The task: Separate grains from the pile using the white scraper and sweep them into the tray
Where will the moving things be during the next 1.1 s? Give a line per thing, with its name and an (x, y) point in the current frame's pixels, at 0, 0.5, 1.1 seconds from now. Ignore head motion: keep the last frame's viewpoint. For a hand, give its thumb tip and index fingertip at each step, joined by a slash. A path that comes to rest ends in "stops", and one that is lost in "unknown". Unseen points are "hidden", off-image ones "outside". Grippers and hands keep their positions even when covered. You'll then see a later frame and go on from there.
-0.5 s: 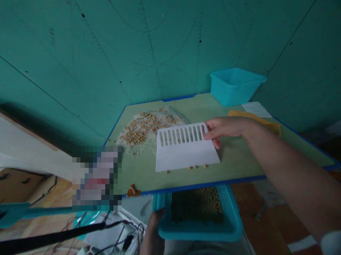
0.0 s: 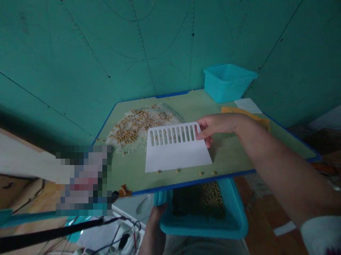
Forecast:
white slotted scraper: (176, 147) (181, 142) (235, 141)
teal tray holding beans: (196, 207) (202, 207) (204, 204)
right hand: (197, 142)/(194, 139) (201, 136)/(197, 134) (256, 139)/(255, 140)

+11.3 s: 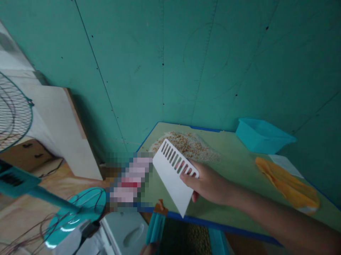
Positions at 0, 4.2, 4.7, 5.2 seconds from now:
white slotted scraper: (175, 174) (191, 148) (182, 146) (182, 146)
right hand: (181, 177)/(177, 176) (207, 146)/(210, 149) (195, 143)/(198, 146) (194, 142)/(196, 144)

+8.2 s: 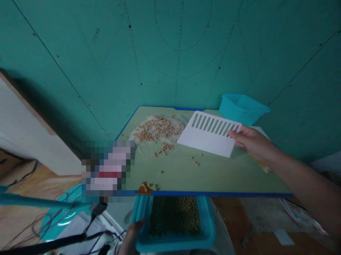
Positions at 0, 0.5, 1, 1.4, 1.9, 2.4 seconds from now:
white slotted scraper: (209, 134) (222, 144) (207, 163) (206, 184) (220, 144) (204, 149)
teal tray holding beans: (174, 220) (174, 220) (174, 219) (175, 222) (170, 220) (165, 218)
right hand: (225, 131)/(224, 133) (236, 140)/(235, 141) (222, 157)/(227, 164) (223, 175)/(226, 181) (234, 141)/(237, 144) (217, 144)/(221, 149)

